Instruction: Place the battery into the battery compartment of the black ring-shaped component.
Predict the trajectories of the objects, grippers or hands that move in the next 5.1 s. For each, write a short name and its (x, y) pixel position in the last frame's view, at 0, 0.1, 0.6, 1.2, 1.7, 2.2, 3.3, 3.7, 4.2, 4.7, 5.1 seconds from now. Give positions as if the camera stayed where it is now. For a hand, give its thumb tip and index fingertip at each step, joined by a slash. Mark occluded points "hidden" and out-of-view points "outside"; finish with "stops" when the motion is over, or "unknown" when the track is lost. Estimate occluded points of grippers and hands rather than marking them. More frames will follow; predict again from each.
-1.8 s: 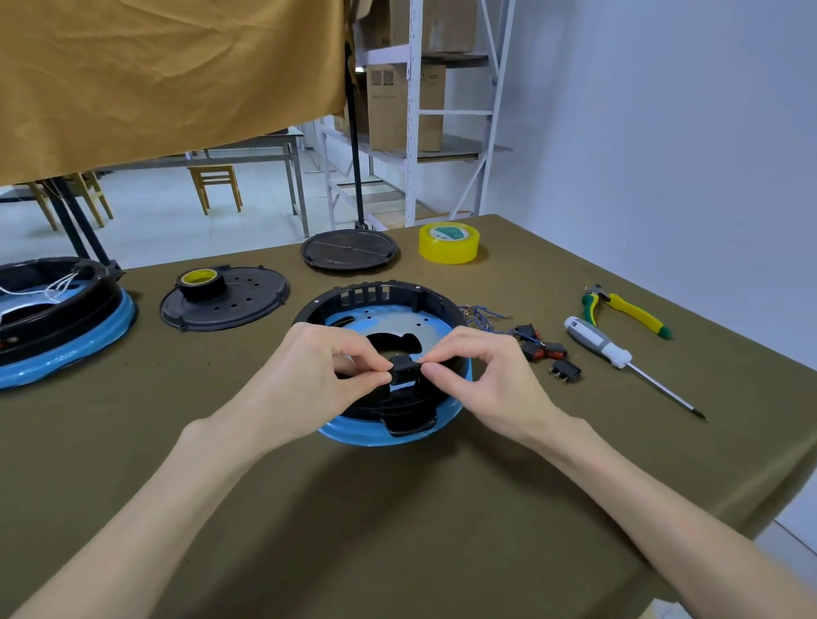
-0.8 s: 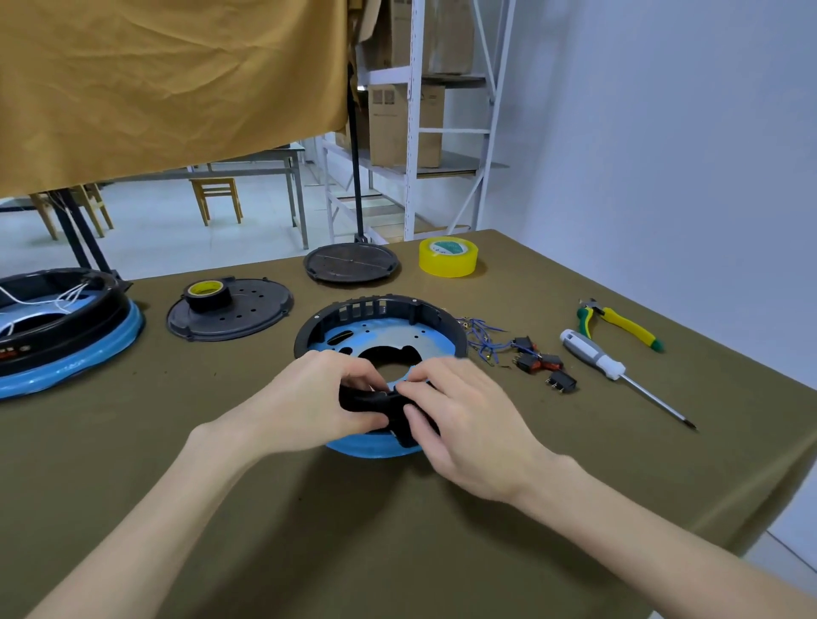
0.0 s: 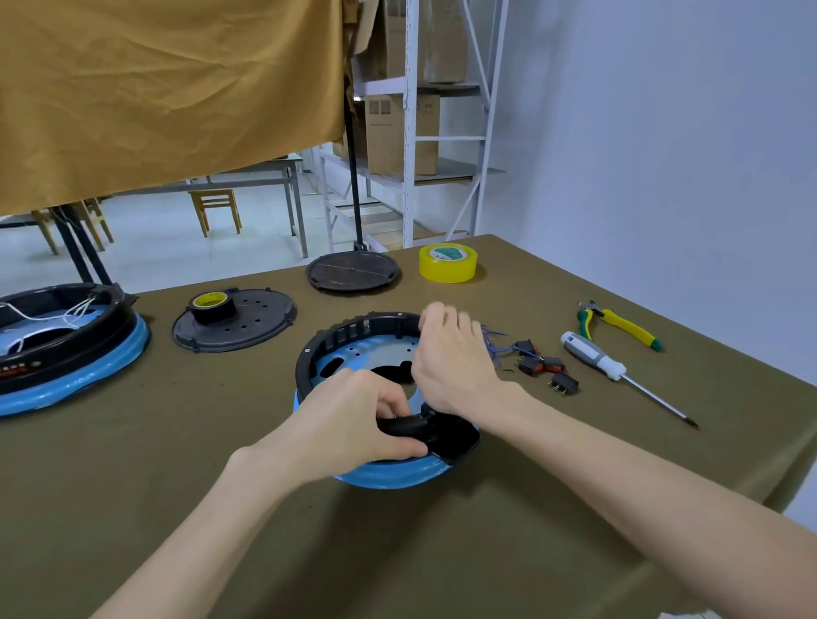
screwdriver with grey and white handle: (620, 374) (620, 374) (604, 365) (533, 389) (534, 397) (543, 400) (594, 366) stops
left hand: (425, 449)/(406, 436) (428, 446)/(409, 430) (438, 405)/(438, 378) (438, 430)/(409, 386) (433, 430)/(400, 390) (441, 419)/(418, 389) (443, 417)/(422, 396) (443, 415)/(422, 398) (443, 418)/(421, 399) (443, 421)/(421, 390) (441, 419)/(417, 399)
right hand: (429, 342)/(426, 323) (425, 338)/(423, 324) (576, 348)/(586, 338) (425, 370)/(441, 376) (417, 364)/(428, 374) (448, 343)/(451, 351) (507, 365)/(505, 370) (503, 342)/(497, 349) (501, 355)/(498, 350) (508, 323)/(511, 333) (519, 370)/(518, 356)

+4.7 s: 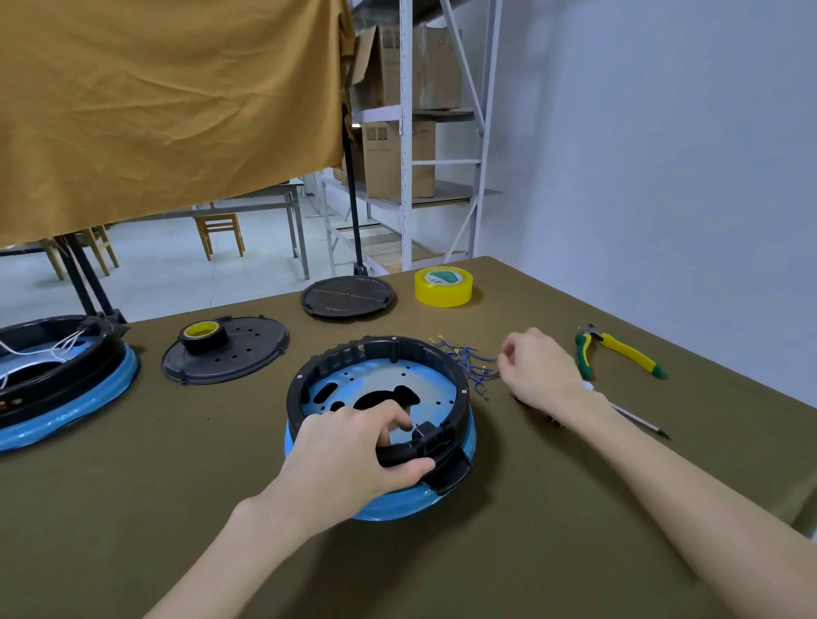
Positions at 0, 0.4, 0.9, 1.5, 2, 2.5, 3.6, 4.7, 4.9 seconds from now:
black ring-shaped housing with blue base: (380, 425) (380, 425) (412, 434) (418, 433) (456, 445) (466, 456) (392, 422) stops
black and red rocker switch: hidden (516, 383) (512, 378) (484, 362) (483, 362) (427, 388) (434, 379) (463, 448) (465, 450)
left hand: (432, 461)/(410, 424) (429, 458)/(407, 434) (394, 413)/(399, 402) (397, 404)/(397, 430) (347, 385)/(340, 364) (367, 438)/(397, 416) (414, 454)/(381, 452) (439, 432)/(447, 421) (441, 434)/(448, 422)
right hand: (502, 350)/(506, 360) (516, 398)/(515, 383) (521, 378)/(514, 370) (481, 370)/(473, 349) (481, 368)/(473, 351) (429, 391)/(423, 371) (429, 383)/(433, 361) (452, 453)/(452, 415) (453, 458)/(463, 413)

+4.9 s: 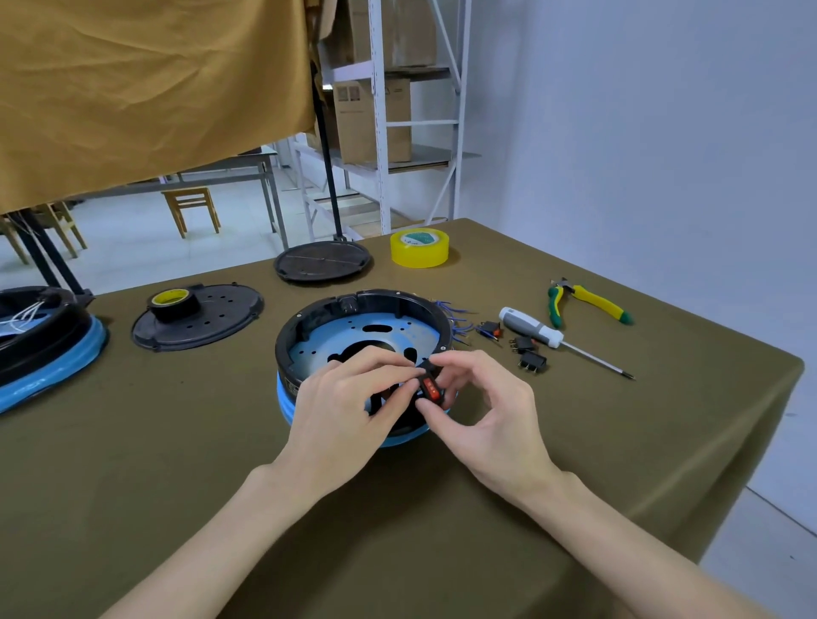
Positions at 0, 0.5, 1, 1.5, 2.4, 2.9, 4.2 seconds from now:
black and red rocker switch: (430, 388) (430, 394) (432, 388) (428, 385) (424, 386) (423, 385) (416, 379)
left hand: (409, 378)/(417, 369) (433, 388)/(418, 350) (434, 380)/(414, 363) (423, 372)/(412, 365) (426, 369)/(415, 372) (425, 370)/(413, 370) (414, 389)/(385, 401)
right hand: (421, 399)/(430, 356) (421, 404)/(429, 382) (432, 398)/(430, 370) (420, 395)/(423, 365) (424, 400)/(410, 367) (418, 395)/(403, 374) (408, 384)/(402, 375)

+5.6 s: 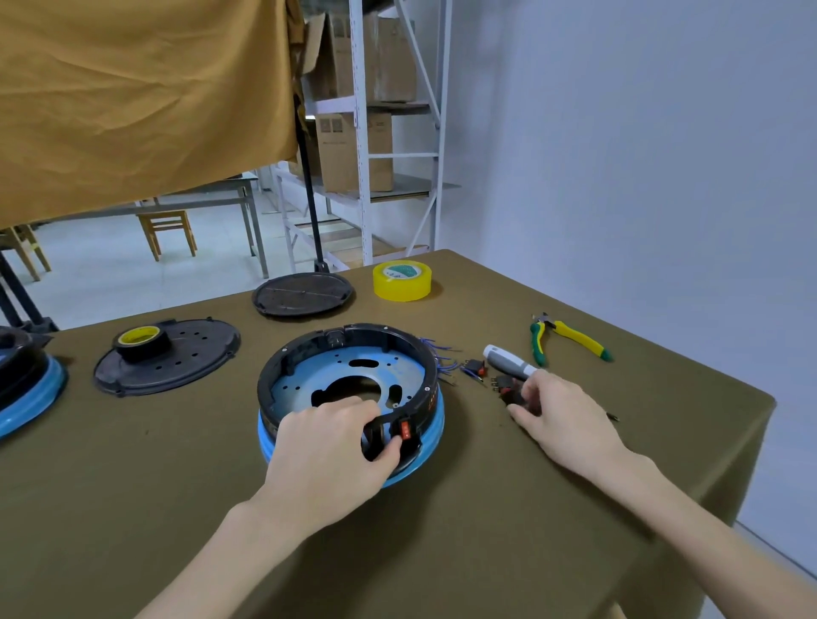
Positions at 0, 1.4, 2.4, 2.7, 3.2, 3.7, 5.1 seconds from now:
black and red rocker switch: (513, 396) (395, 427) (387, 429) stops
left hand: (397, 436)/(360, 450) (405, 451)/(389, 418) (398, 444)/(396, 422) (402, 448)/(386, 435) (402, 455)/(397, 430) (402, 453)/(389, 433) (405, 456)/(386, 428)
right hand: (509, 404)/(525, 399) (395, 434)/(383, 419) (383, 437)/(383, 428) (371, 434)/(379, 424) (375, 435)/(379, 428) (380, 442)/(377, 419) (386, 442)/(384, 437)

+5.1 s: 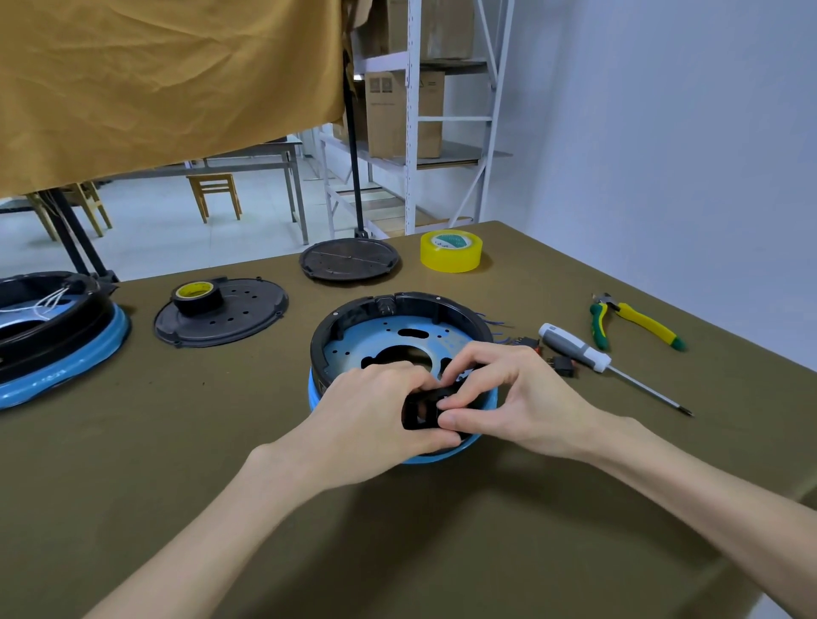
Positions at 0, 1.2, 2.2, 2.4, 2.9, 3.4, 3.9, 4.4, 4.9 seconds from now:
black and red rocker switch: (442, 403) (442, 399) (444, 410) (444, 406) (445, 409) (444, 409) (446, 406) (451, 408) (468, 379)
left hand: (462, 431)/(441, 400) (454, 420)/(438, 387) (446, 424)/(437, 399) (440, 416)/(444, 401) (438, 415)/(441, 379) (432, 410)/(441, 392) (432, 411)/(439, 392) (433, 410)/(443, 396) (446, 387)/(453, 374)
right hand: (442, 416)/(441, 410) (446, 410)/(448, 410) (444, 399)/(445, 375) (441, 397)/(441, 363) (451, 358)/(449, 366) (461, 356)/(449, 364) (443, 420)/(440, 389) (442, 418)/(471, 429) (466, 385)/(467, 387)

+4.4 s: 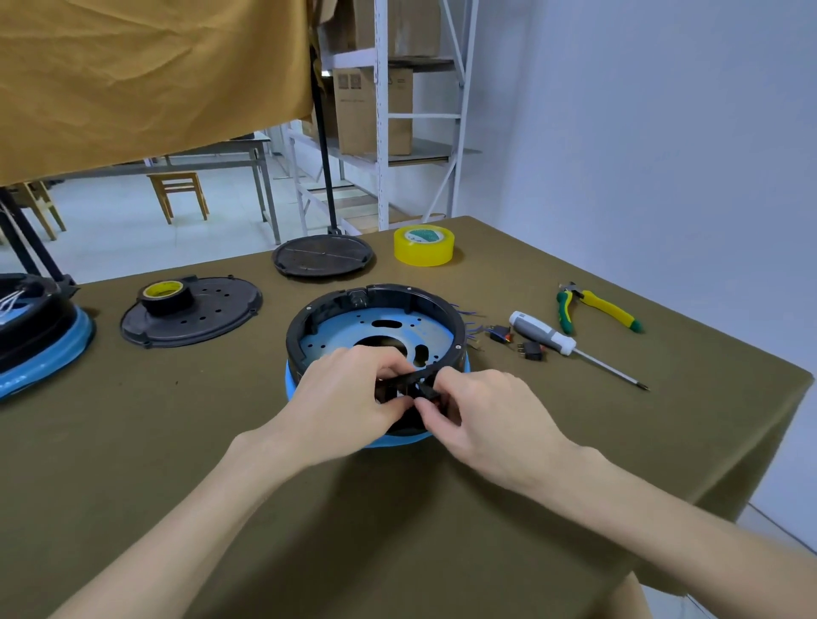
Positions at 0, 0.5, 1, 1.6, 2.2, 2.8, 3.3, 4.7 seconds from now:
black and red rocker switch: (426, 392) (441, 362) (451, 376) (442, 389) (428, 392) stops
left hand: (409, 396)/(418, 381) (421, 371)/(426, 358) (416, 397)/(419, 342) (415, 397)/(419, 362) (425, 403)/(425, 366) (429, 399)/(423, 345) (429, 395)/(416, 338) (434, 369)/(421, 349)
right hand: (418, 402)/(446, 411) (439, 367)/(440, 370) (445, 391)/(452, 366) (448, 404)/(444, 381) (431, 402)/(431, 391) (425, 392)/(417, 365) (421, 388)/(427, 375) (453, 353)/(452, 343)

